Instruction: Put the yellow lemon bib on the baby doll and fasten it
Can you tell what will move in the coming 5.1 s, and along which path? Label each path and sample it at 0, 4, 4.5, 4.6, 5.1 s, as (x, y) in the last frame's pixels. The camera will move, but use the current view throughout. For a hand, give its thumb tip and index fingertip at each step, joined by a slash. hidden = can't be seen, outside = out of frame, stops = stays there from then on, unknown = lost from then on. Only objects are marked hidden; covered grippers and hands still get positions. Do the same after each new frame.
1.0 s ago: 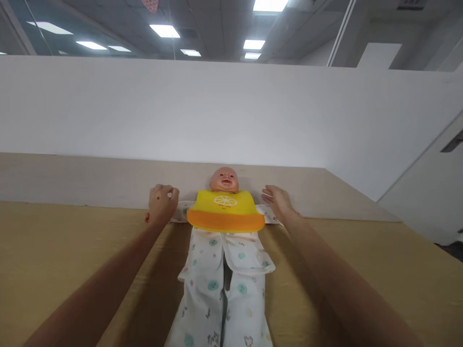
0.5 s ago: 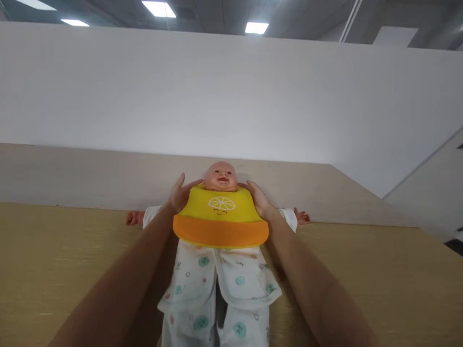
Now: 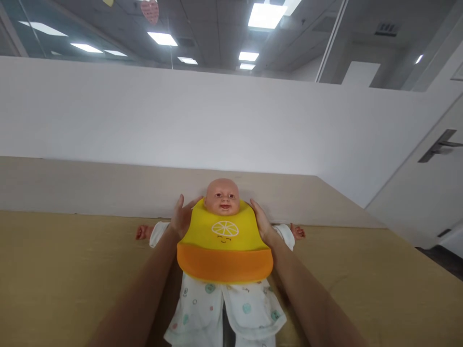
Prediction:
baby doll in white patterned pajamas: (224, 265) outside outside outside outside
yellow lemon bib with orange pocket: (225, 242) outside outside outside outside
left hand: (186, 195)/(205, 197) (218, 326)/(225, 308) (205, 297)/(213, 274) (203, 298)/(214, 276) (203, 300)/(215, 283)

